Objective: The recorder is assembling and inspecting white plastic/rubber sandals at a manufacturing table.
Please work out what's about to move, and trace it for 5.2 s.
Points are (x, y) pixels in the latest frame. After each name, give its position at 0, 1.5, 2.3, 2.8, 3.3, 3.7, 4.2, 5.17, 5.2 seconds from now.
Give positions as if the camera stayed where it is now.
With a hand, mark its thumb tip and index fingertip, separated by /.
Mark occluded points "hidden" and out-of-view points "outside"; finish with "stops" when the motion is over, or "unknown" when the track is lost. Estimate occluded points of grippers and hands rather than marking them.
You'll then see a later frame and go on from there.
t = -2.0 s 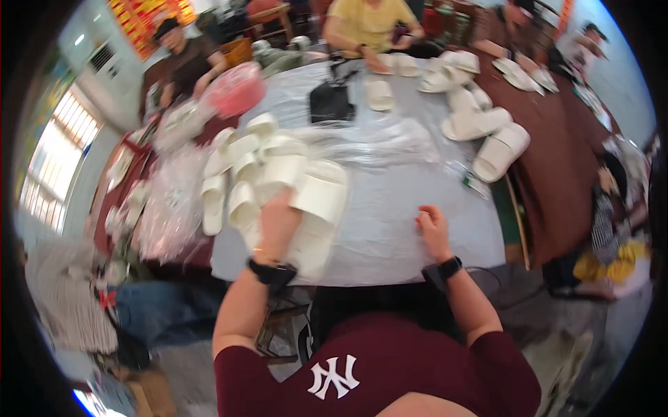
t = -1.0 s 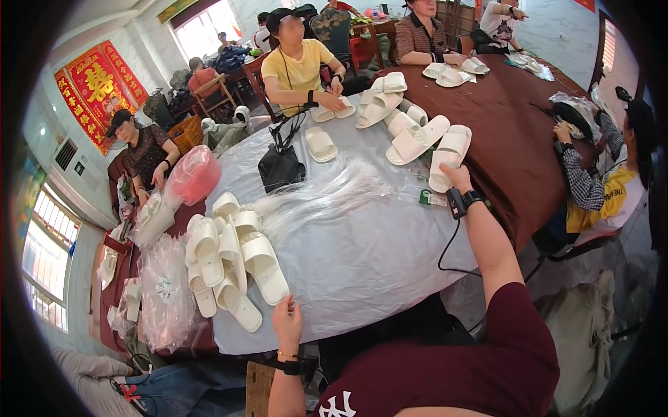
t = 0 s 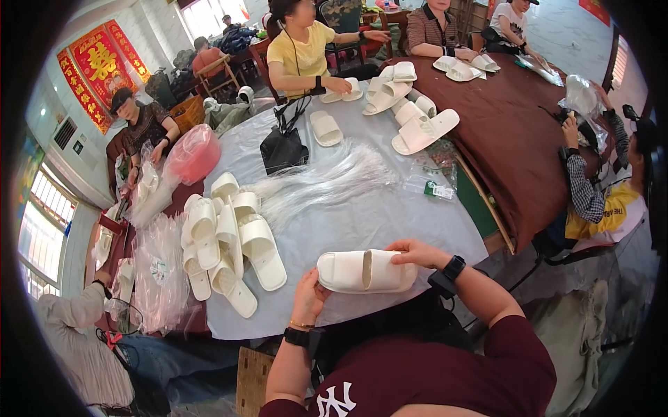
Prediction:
white slide sandal: (357, 271) (318, 281) (357, 269) stops
white slide sandal: (384, 271) (410, 255) (387, 260) stops
left hand: (313, 270)/(322, 264) (281, 252)/(287, 251) (352, 263)/(335, 242) (350, 265)/(335, 246) (333, 215)/(320, 196) (342, 213)/(329, 189) (343, 214)/(328, 191) (350, 261)/(351, 254) (352, 264)/(352, 256)
right hand: (392, 263)/(384, 256) (423, 214)/(419, 211) (392, 222)/(394, 221) (390, 190)/(393, 190) (388, 191)/(389, 186) (374, 198)/(377, 199) (462, 159)/(458, 164) (395, 278)/(397, 276) (396, 279)/(397, 277)

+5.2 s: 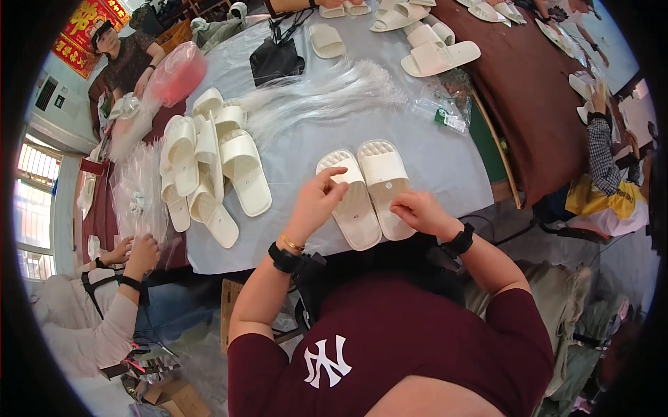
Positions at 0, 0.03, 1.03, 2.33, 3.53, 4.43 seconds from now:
thin clear plastic tie: (367, 196) (367, 197) (381, 256) (358, 168) (366, 158) (352, 150)
left hand: (346, 185)/(348, 178) (348, 190)/(348, 180) (359, 279)/(359, 275) (305, 174)/(305, 184) (330, 153)/(328, 152) (346, 154)/(345, 151)
right hand: (395, 211)/(396, 208) (395, 211)/(397, 209) (403, 213)/(406, 211) (406, 138)/(410, 140) (404, 138)/(404, 137) (366, 146)/(358, 141)

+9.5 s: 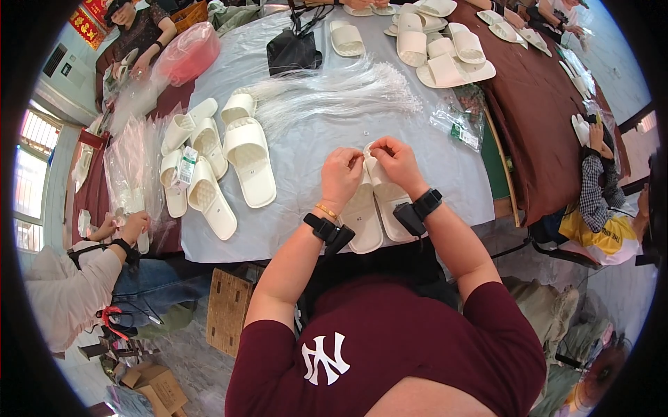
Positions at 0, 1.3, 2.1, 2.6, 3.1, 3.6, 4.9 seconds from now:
white slide sandal: (361, 208) (361, 208) (361, 208) (361, 208) (332, 192) (212, 152) (202, 154)
white slide sandal: (389, 197) (389, 197) (389, 197) (389, 197) (372, 204) (252, 163) (230, 138)
thin clear plastic tie: (366, 151) (362, 155) (364, 156) (379, 161) hidden hidden hidden
left hand: (360, 158)/(359, 156) (358, 159)/(357, 157) (365, 164)/(361, 163) (361, 184)/(357, 176) (357, 196)/(348, 196) (230, 157)/(226, 159) (339, 181)/(331, 172)
right hand: (374, 151)/(371, 149) (370, 158)/(368, 156) (369, 159)/(370, 158) (402, 142)/(400, 137) (401, 160)/(396, 166) (406, 160)/(400, 168) (460, 75)/(467, 69)

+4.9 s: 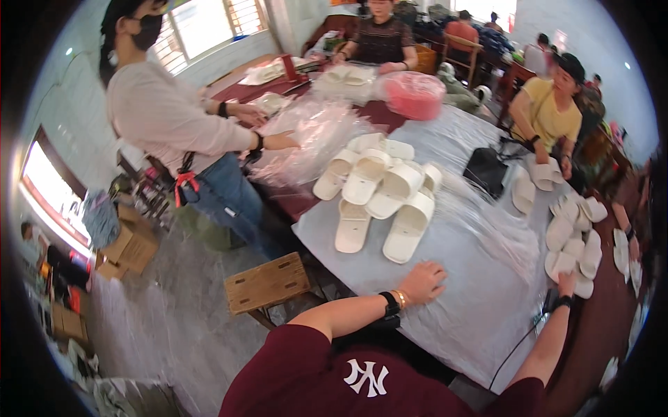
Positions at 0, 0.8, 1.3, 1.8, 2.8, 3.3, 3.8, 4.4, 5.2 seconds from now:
white slide sandal: (568, 273) (526, 289) (467, 303) (434, 316) (427, 317) (438, 307) (441, 298) stops
white slide sandal: (572, 255) (537, 280) (485, 307) (484, 294) (479, 318) (481, 328) (463, 319) stops
left hand: (442, 287)/(443, 277) (441, 287)/(440, 274) (464, 273)/(462, 267) (456, 300)/(445, 267) (441, 309)/(446, 282) (448, 301)/(455, 272) (452, 291)/(460, 266) (460, 264)/(460, 245) (466, 260)/(474, 238)
right hand: (565, 272)/(572, 270) (601, 261)/(598, 267) (497, 307)/(493, 305) (489, 301)/(497, 292) (492, 314)/(497, 300) (500, 326)/(508, 312) (476, 323)/(491, 310) (508, 285)/(511, 279) (501, 272)/(500, 272)

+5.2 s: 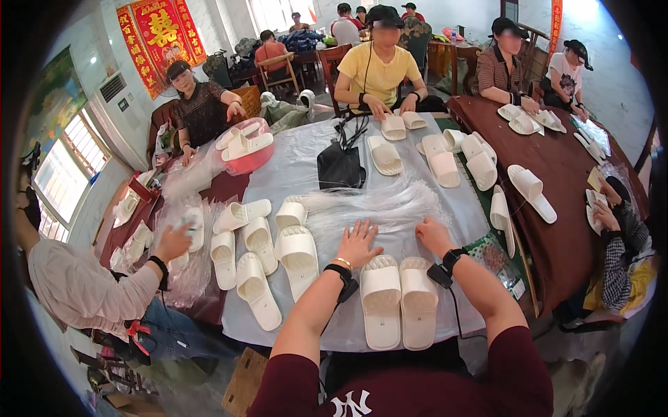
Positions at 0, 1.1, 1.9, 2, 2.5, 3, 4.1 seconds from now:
thin clear plastic tie: hidden (469, 195) (390, 312) (390, 326) (395, 362) (395, 303) (417, 285)
left hand: (380, 250)/(374, 226) (380, 245)/(373, 221) (347, 300)/(357, 306) (356, 317)/(358, 327) (378, 351)/(369, 363) (373, 306)/(363, 315) (396, 307)/(390, 302)
right hand: (420, 233)/(419, 234) (502, 179)/(497, 178) (422, 326)/(422, 325) (423, 330)/(424, 328) (421, 333)/(422, 330) (420, 308)/(417, 303) (441, 282)/(439, 276)

